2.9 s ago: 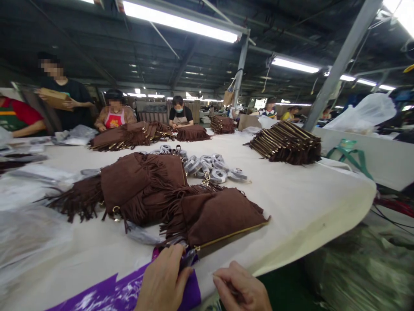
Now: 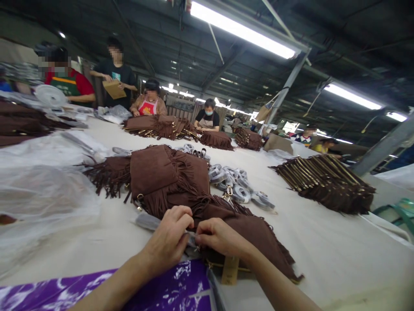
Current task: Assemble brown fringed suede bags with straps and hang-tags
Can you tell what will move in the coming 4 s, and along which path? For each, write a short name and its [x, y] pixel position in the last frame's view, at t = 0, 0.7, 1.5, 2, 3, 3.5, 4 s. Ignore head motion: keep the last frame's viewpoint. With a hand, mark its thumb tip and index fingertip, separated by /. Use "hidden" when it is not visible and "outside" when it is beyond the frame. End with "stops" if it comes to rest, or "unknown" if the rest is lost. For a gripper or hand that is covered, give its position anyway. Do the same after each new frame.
kraft paper hang-tag with string: [230, 270] [230, 271] [224, 271] [221, 270] [226, 267] [215, 249] [200, 228]
left hand: [183, 233]/[191, 235] [188, 246]/[189, 256] [192, 243]/[195, 243] [196, 241]/[198, 247] [194, 241]/[192, 243] [187, 236]/[184, 236] [182, 235]/[179, 235]
right hand: [198, 241]/[199, 247] [200, 236]/[200, 242] [194, 236]/[194, 241] [194, 235]/[193, 238] [199, 238]/[199, 233] [212, 234]/[205, 239] [204, 228]/[210, 234]

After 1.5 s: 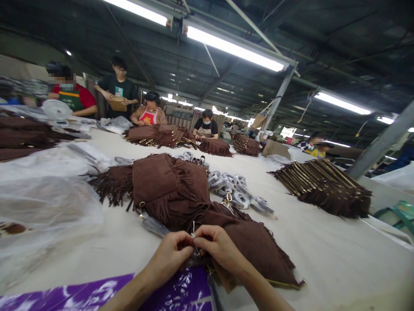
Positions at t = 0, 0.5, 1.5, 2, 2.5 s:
kraft paper hang-tag with string: [224, 276] [222, 276] [226, 272] [215, 254] [201, 235]
left hand: [193, 249]/[197, 249] [197, 247]/[199, 254] [195, 247]/[193, 249] [188, 242]/[186, 242] [184, 241]/[180, 241]
right hand: [195, 242]/[195, 247] [195, 241]/[194, 245] [199, 243]/[200, 239] [212, 239]/[206, 244] [205, 234]/[211, 240]

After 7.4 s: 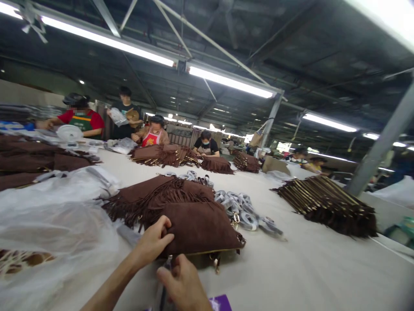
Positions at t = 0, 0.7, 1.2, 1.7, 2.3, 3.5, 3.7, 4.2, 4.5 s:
brown fringed suede bag: [194, 227] [195, 230] [198, 235] [195, 228] stops
translucent white plastic bag of hang-tags: [52, 251] [52, 251] [52, 251] [52, 251] outside [44, 234] [53, 234] [60, 234] [60, 234]
left hand: [168, 236]/[168, 231] [160, 230]/[161, 231] [145, 241]/[151, 249] [36, 306]/[50, 306] outside [37, 299]/[61, 278] [54, 293]/[76, 267] [59, 285]/[77, 271] [68, 280]/[79, 278]

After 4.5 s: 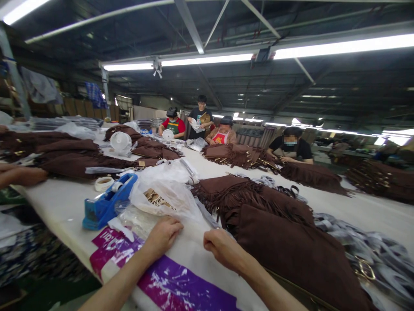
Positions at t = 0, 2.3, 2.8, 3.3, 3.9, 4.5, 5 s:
coiled grey wrapped strap with gold clasp: hidden hidden hidden hidden [413, 270] [405, 273] outside
right hand: [210, 247]/[205, 252] outside unknown

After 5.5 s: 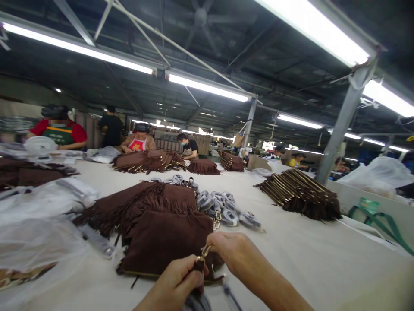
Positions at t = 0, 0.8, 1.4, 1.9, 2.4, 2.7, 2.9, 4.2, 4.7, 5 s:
brown fringed suede bag: [167, 244] [167, 244] [167, 244] [167, 244] [180, 240] [181, 241] [183, 239] [178, 238] stops
coiled grey wrapped strap with gold clasp: [195, 300] [200, 289] [205, 308] outside outside [183, 302] [188, 298] [164, 298] [162, 301] [165, 302]
left hand: [206, 273]/[204, 286] [195, 262]/[201, 266] [204, 259]/[202, 279] [170, 278]/[179, 255] [146, 239]/[149, 242] [152, 227]/[152, 234] [151, 229]/[150, 238] [148, 240]/[148, 245] [140, 258]/[152, 247] [142, 253]/[150, 244]
right hand: [218, 243]/[214, 254] [208, 254]/[206, 255] [216, 271]/[213, 278] [217, 262]/[212, 273] [178, 288]/[185, 301] [173, 251]/[172, 265] [179, 247]/[174, 254] [152, 255]/[157, 266] [154, 256]/[159, 268] [162, 258]/[162, 268]

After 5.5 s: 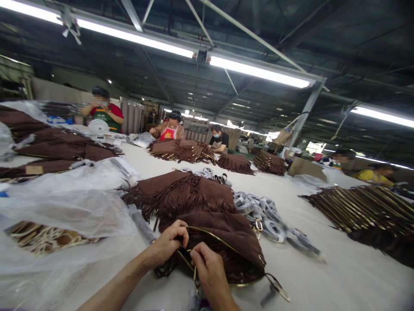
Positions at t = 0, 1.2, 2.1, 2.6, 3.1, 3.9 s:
coiled grey wrapped strap with gold clasp: [197, 303] outside outside outside outside outside
left hand: [177, 249]/[183, 247] [196, 248]/[197, 253] [200, 265]/[202, 279] [198, 268]/[198, 281] [196, 267]/[196, 281] [187, 279]/[196, 285]
right hand: [193, 251]/[192, 263] [213, 266]/[214, 276] [212, 266]/[208, 271] [206, 268]/[205, 275] [205, 270]/[205, 275] [206, 277]/[204, 289]

